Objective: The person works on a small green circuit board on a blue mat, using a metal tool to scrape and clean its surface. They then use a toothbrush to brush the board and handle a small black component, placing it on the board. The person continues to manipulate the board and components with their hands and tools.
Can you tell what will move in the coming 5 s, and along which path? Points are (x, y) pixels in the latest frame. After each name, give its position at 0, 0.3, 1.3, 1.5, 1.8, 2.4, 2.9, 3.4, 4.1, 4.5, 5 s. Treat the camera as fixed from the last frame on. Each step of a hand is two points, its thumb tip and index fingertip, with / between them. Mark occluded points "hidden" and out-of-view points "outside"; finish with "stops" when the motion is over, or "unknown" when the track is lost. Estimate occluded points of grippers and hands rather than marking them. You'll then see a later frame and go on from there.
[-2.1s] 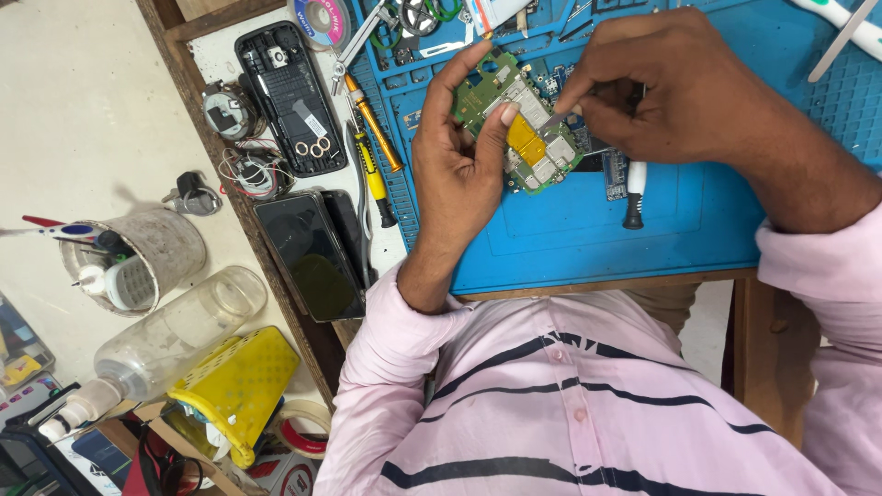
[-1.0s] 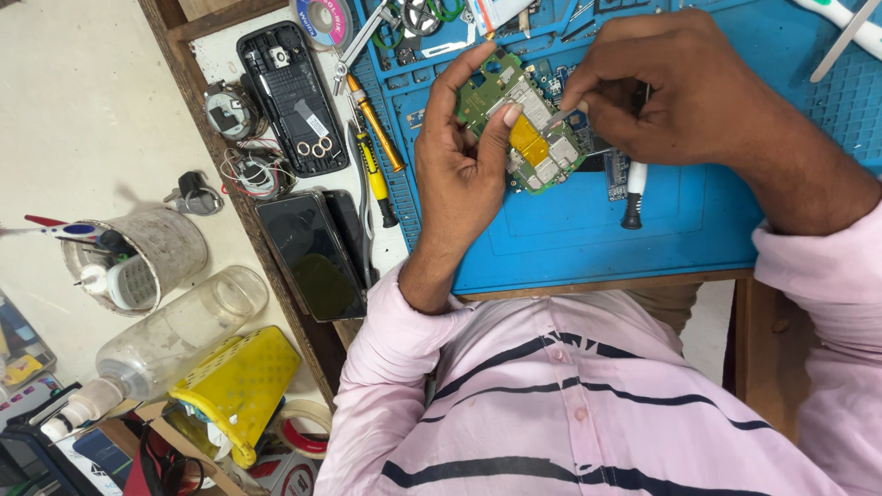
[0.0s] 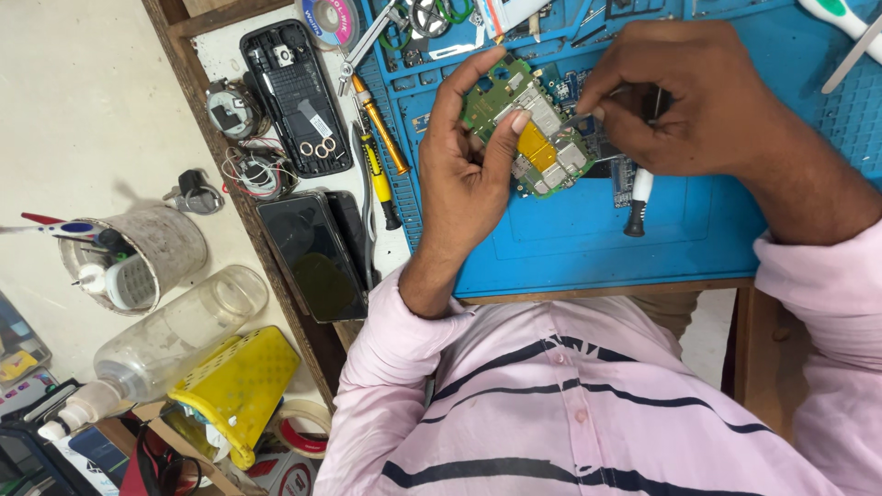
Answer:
small metal scraper blade: (577, 118) (573, 121) (564, 122) (569, 123) (565, 117) (565, 123) (560, 125) stops
white and black screwdriver: (644, 180) (641, 180) (639, 177) (636, 179) (664, 186) (680, 187) (689, 189) (689, 189) (689, 188) (699, 190) (697, 184)
right hand: (610, 110)/(593, 104) (606, 112)/(588, 105) (598, 111)/(576, 107) (596, 114)/(573, 106) (597, 116)/(578, 106) (591, 121)/(582, 110) (601, 108)/(579, 114) (601, 113)/(578, 117) (598, 108)/(586, 109) (594, 102)/(586, 110) (586, 102)/(578, 110)

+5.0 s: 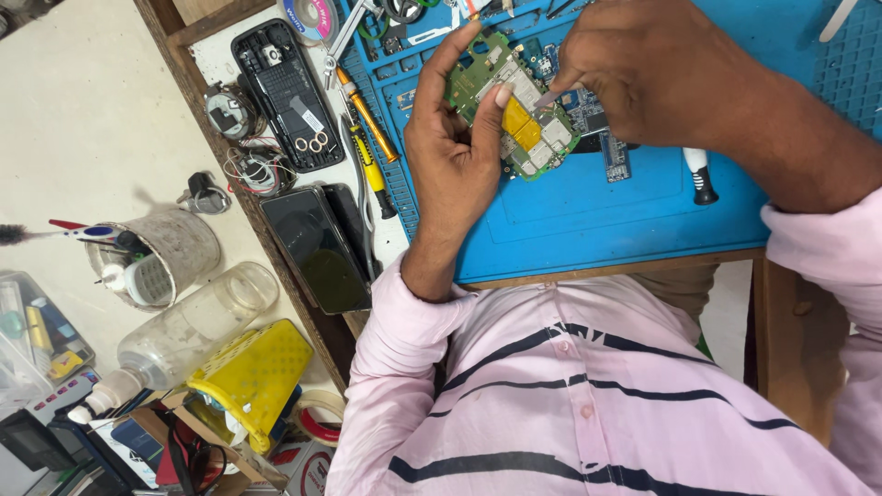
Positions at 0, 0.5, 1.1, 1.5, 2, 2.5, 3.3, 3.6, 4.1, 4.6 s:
small metal scraper blade: (546, 99) (550, 95) (551, 103) (549, 101) (553, 99) (552, 113) (577, 118) (580, 120) (581, 125) (576, 129)
white and black screwdriver: (695, 157) (695, 157) (695, 157) (695, 157) (695, 157) (706, 159) hidden hidden (637, 121) (637, 121)
left hand: (506, 90)/(471, 38) (505, 93)/(469, 32) (507, 93)/(475, 40) (508, 89)/(476, 36) (509, 91)/(474, 39) (512, 96)/(484, 45) (516, 90)/(481, 18) (519, 85)/(484, 20) stops
right hand: (576, 77)/(567, 85) (577, 82)/(567, 79) (595, 80)/(573, 88) (601, 82)/(567, 90) (579, 83)/(567, 84) (605, 97)/(575, 103) (622, 100)/(594, 105) (623, 115)/(594, 119) (612, 131)/(594, 133) (599, 151)/(584, 136)

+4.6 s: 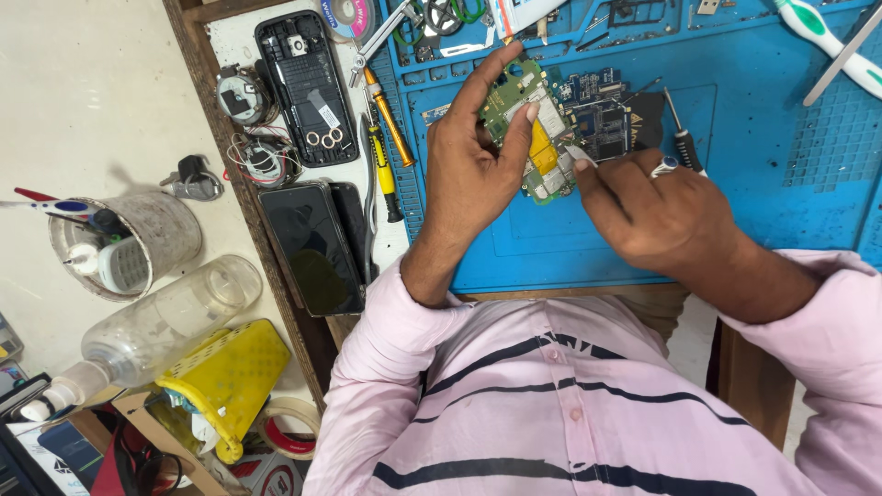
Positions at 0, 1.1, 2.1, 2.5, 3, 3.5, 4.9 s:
small metal scraper blade: (580, 156) (581, 156) (581, 157) (581, 154) (576, 155) hidden (727, 45)
long metal tweezers: (854, 43) (854, 43) (854, 43) (854, 43) (854, 43) (854, 43) (843, 73)
right hand: (600, 178)/(587, 163) (597, 180)/(589, 167) (591, 180)/(587, 168) (593, 180)/(584, 163) (587, 187)/(576, 166) (669, 108)/(671, 89) (838, 74)/(813, 58)

